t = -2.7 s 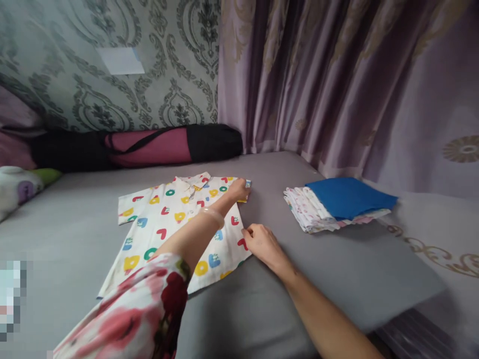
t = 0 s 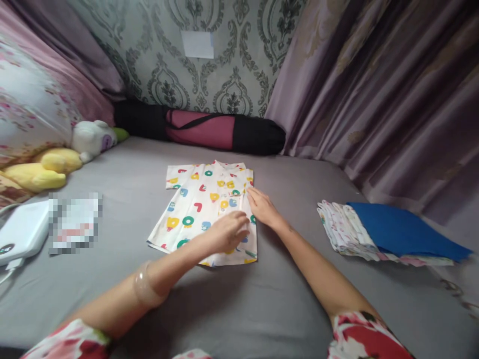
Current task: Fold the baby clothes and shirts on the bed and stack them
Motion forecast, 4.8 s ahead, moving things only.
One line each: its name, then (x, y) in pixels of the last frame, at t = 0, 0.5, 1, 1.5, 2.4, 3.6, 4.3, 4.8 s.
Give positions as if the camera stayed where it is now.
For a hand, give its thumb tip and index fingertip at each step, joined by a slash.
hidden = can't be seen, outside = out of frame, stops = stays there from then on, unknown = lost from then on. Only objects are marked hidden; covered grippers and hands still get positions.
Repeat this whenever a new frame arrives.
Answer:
left hand: (248, 225)/(250, 221) (250, 255)/(257, 238) (252, 263)/(260, 247) (248, 253)/(251, 236) (248, 250)/(251, 234) (223, 224)/(231, 218) (203, 209)/(208, 204) unknown
right hand: (249, 197)/(243, 193) (235, 181)/(242, 174) (240, 173)/(244, 167) (227, 176)/(228, 169) unknown

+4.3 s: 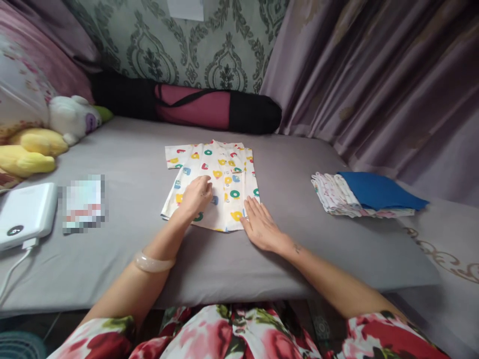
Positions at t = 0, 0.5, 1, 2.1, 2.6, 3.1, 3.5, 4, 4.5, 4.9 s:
white baby shirt with colorful letter print: (215, 184) (216, 188) (217, 191) (219, 187) (224, 188) (227, 190) (228, 190) (230, 191) (232, 193) (233, 193)
right hand: (242, 217)/(245, 200) (241, 227)/(240, 225) (190, 158)/(192, 165) (179, 149)/(177, 148) (216, 145)/(216, 136) (229, 160)/(230, 152) (230, 161)/(233, 153) (226, 155)/(223, 150) (208, 152)/(210, 146) (208, 145)/(210, 140)

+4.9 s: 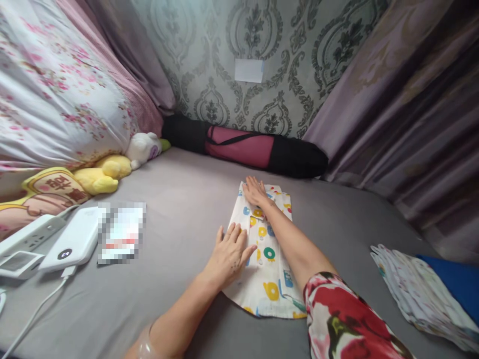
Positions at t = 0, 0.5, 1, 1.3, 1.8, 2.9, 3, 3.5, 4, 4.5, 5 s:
white baby shirt with colorful letter print: (263, 247) (263, 247) (261, 247) (261, 247) (262, 246) (259, 239) (259, 239) (260, 238) (259, 245) (266, 246) (269, 249)
left hand: (253, 247)/(247, 232) (250, 246)/(245, 236) (249, 248)/(245, 237) (249, 249)/(245, 238) (248, 251)/(245, 238) (210, 220)/(216, 214) (210, 220)/(215, 214) (207, 218)/(210, 212) (223, 241)/(219, 243) (230, 273)/(225, 250) (215, 292)/(230, 269)
right hand: (243, 184)/(246, 179) (236, 188)/(240, 182) (241, 191)/(246, 182) (249, 188)/(253, 180) (260, 189)/(261, 183) (234, 215)/(240, 203) (233, 218)/(240, 205) (216, 251)/(223, 229) (274, 252)/(268, 241) (297, 288)/(295, 274) (310, 314)/(289, 286)

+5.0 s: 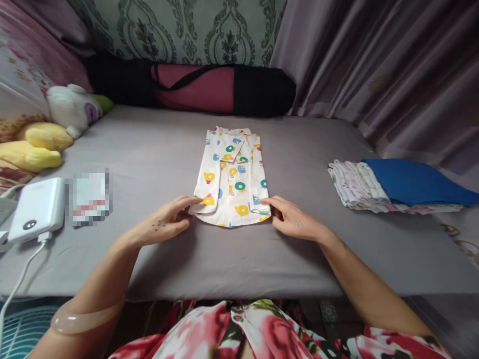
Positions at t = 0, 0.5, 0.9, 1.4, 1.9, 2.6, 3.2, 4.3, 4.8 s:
white baby shirt with colorful letter print: (233, 177) (232, 176) (232, 164) (232, 162) (231, 162) (225, 160) (226, 162) (231, 162) (232, 164)
left hand: (192, 219)/(205, 203) (197, 203)/(205, 203) (200, 184)/(199, 188) (215, 188)/(221, 174) (222, 185)/(225, 174) (183, 162)/(193, 162) (183, 163)/(193, 163) (228, 177)/(225, 165) (222, 176)/(216, 165)
right hand: (273, 217)/(258, 204) (268, 206)/(256, 200) (267, 186)/(264, 188) (250, 193)/(240, 178) (245, 192)/(233, 181) (225, 189)/(213, 180) (204, 190)/(197, 178) (232, 176)/(234, 161) (242, 171)/(247, 159)

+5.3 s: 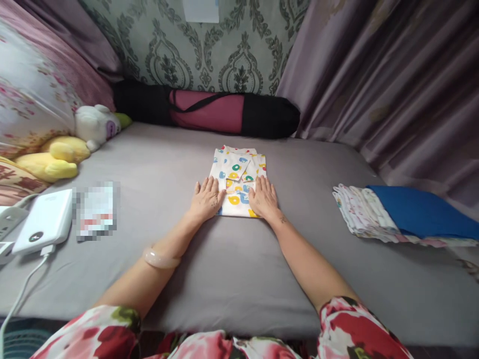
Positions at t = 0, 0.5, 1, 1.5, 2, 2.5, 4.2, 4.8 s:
white baby shirt with colorful letter print: (238, 182) (238, 184) (239, 181) (239, 181) (239, 204) (238, 207) (238, 197) (236, 196)
left hand: (224, 191)/(217, 180) (220, 217)/(222, 203) (219, 208)/(217, 210) (207, 206)/(218, 201) (193, 225)/(214, 221) (202, 208)/(203, 209) (214, 179)/(212, 176) (233, 192)/(232, 179)
right hand: (251, 189)/(258, 178) (264, 211)/(260, 195) (261, 219)/(256, 209) (274, 209)/(259, 201) (288, 233)/(263, 227) (280, 213)/(272, 209) unknown

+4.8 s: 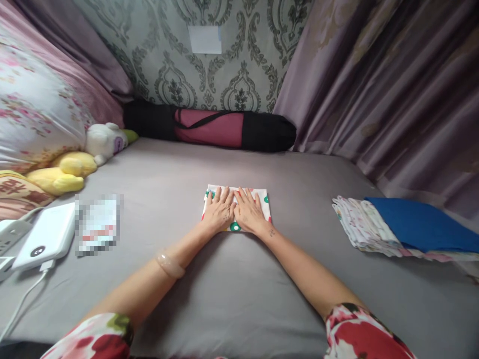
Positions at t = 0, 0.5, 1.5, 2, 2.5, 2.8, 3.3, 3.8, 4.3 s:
left hand: (233, 204)/(232, 192) (231, 201)/(223, 189) (240, 214)/(235, 199) (236, 213)/(229, 199) (214, 207)/(213, 196) (216, 210)/(214, 199) (213, 208)/(213, 198) (208, 203)/(210, 196) (197, 199)/(202, 194)
right hand: (237, 206)/(235, 192) (238, 201)/(245, 191) (242, 199)/(244, 191) (243, 208)/(251, 195) (252, 199)/(258, 187) (248, 203)/(256, 191) (231, 202)/(235, 190) (220, 200)/(224, 188) (209, 199)/(214, 187)

